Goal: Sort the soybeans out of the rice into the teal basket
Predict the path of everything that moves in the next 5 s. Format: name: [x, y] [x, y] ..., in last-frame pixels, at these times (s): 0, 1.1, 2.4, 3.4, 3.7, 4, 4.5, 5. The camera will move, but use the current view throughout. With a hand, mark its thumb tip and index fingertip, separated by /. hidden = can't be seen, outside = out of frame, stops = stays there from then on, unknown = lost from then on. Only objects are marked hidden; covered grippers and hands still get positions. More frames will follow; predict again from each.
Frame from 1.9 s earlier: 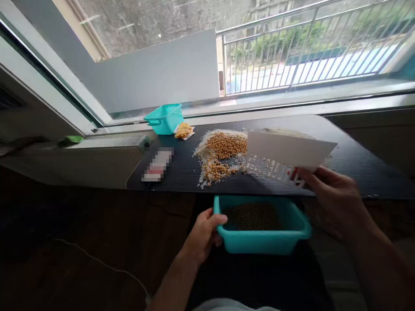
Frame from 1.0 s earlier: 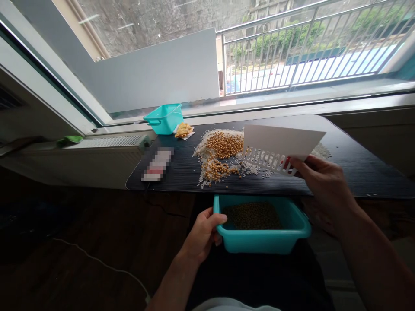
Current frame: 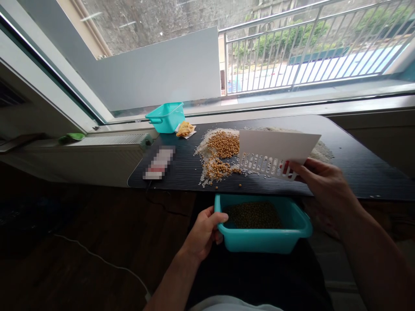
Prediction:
white slotted plastic scraper: [276, 153] [276, 179] [282, 162] [273, 159] [272, 157] [273, 163] [268, 159] [263, 161]
teal basket with beans: [262, 224] [255, 223] [239, 221] [244, 222] stops
left hand: [231, 214]/[222, 218] [224, 213]/[217, 216] [209, 216]/[204, 219] [216, 215]/[209, 219] stops
right hand: [287, 161]/[285, 162] [294, 192]/[291, 188] [289, 184]/[286, 180] [279, 177]/[280, 180] [280, 175]/[280, 178] [281, 180]/[282, 182] [278, 178]/[279, 182] [272, 179]/[273, 182]

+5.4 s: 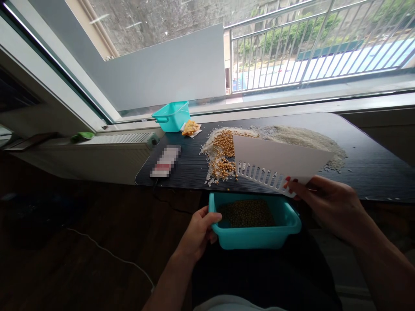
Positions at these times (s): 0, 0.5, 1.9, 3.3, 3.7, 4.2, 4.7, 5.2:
white slotted plastic scraper: [275, 163] [279, 168] [248, 169] [269, 158] [270, 158] [309, 152] [303, 147] [305, 139]
teal basket with beans: [253, 222] [253, 222] [235, 217] [244, 220] [245, 221] [245, 222] [245, 223] [248, 223]
pile of soybeans mixed with rice: [221, 153] [231, 146] stops
left hand: [224, 213]/[216, 218] [223, 214]/[216, 217] [209, 210]/[202, 216] [217, 212]/[210, 217] [217, 212]/[211, 216] [218, 212]/[211, 218] [220, 212]/[214, 218] [220, 211]/[215, 216]
right hand: [285, 182]/[288, 185] [289, 187]/[287, 185] [262, 187]/[261, 187] [276, 178]/[275, 180] [278, 178]/[277, 182] [311, 171]/[314, 179] [305, 165]/[307, 174] [306, 159]/[307, 166]

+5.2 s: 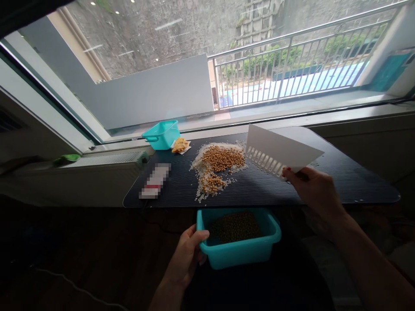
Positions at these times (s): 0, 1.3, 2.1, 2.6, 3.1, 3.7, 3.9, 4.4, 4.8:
white slotted plastic scraper: [279, 152] [204, 167] [230, 175] [250, 181] [219, 184] [228, 180] [238, 175] [244, 174] [245, 180]
teal basket with beans: [238, 238] [239, 234] [241, 235] [239, 235] [229, 233] [229, 232] [236, 232] [244, 235] [242, 236]
pile of soybeans mixed with rice: [219, 163] [219, 163] [214, 165] [211, 166] [205, 163] [209, 162] stops
right hand: [283, 170]/[285, 176] [220, 168]/[224, 173] unknown

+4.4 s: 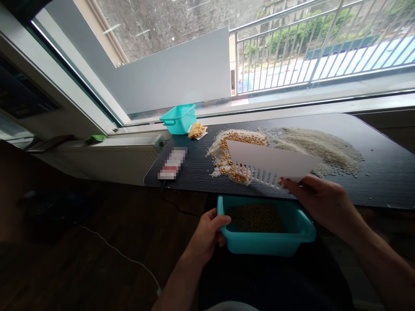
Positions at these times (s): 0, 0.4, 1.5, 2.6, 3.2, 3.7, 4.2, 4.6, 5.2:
white slotted plastic scraper: [270, 164] [271, 170] [274, 175] [279, 176] [269, 174] [265, 175] [245, 172] [211, 181] [286, 183]
teal basket with beans: [265, 226] [262, 227] [259, 225] [258, 224] [253, 223] [247, 221] [241, 219] [213, 216] [249, 225]
left hand: [232, 217]/[225, 219] [230, 217]/[224, 219] [229, 216]/[222, 219] [229, 214]/[222, 218] [224, 215]/[218, 219] [219, 214]/[213, 217] [212, 214]/[207, 217] [190, 212]/[185, 218] [219, 218]/[214, 221]
right hand: [284, 182]/[282, 186] [287, 188]/[285, 190] [289, 193]/[290, 199] [291, 197]/[291, 199] [283, 193]/[281, 193] [279, 193]/[276, 194] [262, 188]/[260, 193] [232, 183]/[231, 189] [301, 204]/[298, 202]

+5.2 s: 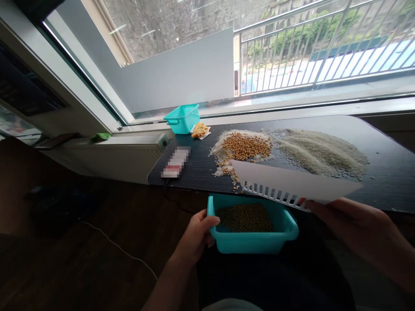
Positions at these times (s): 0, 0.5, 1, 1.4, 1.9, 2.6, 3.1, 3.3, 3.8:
white slotted plastic scraper: [289, 184] [264, 180] [254, 177] [226, 173] [291, 166] [288, 169] [286, 170] [280, 171] [285, 174]
teal basket with beans: [251, 225] [250, 223] [243, 221] [227, 218] [252, 224] [259, 226] stops
left hand: [221, 217]/[216, 219] [221, 216]/[216, 218] [217, 214]/[212, 218] [204, 212]/[197, 217] [222, 216]/[216, 219] [230, 216]/[223, 219] stops
right hand: [303, 205]/[301, 203] [282, 197]/[277, 195] [272, 193]/[268, 193] [244, 183]/[241, 185] [300, 189]/[299, 189] [303, 189]/[299, 190] [298, 187]/[296, 189] [296, 186]/[292, 188] [301, 188]/[296, 186]

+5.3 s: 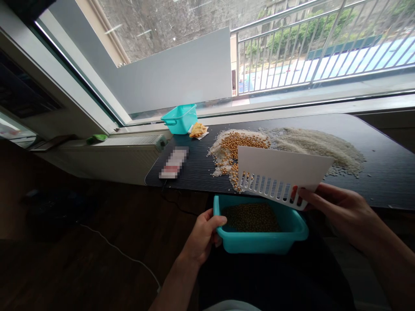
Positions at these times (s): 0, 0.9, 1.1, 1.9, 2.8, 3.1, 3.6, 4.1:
white slotted plastic scraper: [280, 175] [293, 178] [297, 172] [282, 171] [280, 175] [283, 178] [280, 179] [285, 173]
right hand: [296, 192]/[292, 188] [304, 198]/[301, 192] [309, 191]/[305, 187] [296, 186]/[292, 187] [295, 191]/[292, 188] [301, 196]/[297, 192] [294, 195]/[291, 193] [298, 190]/[294, 185]

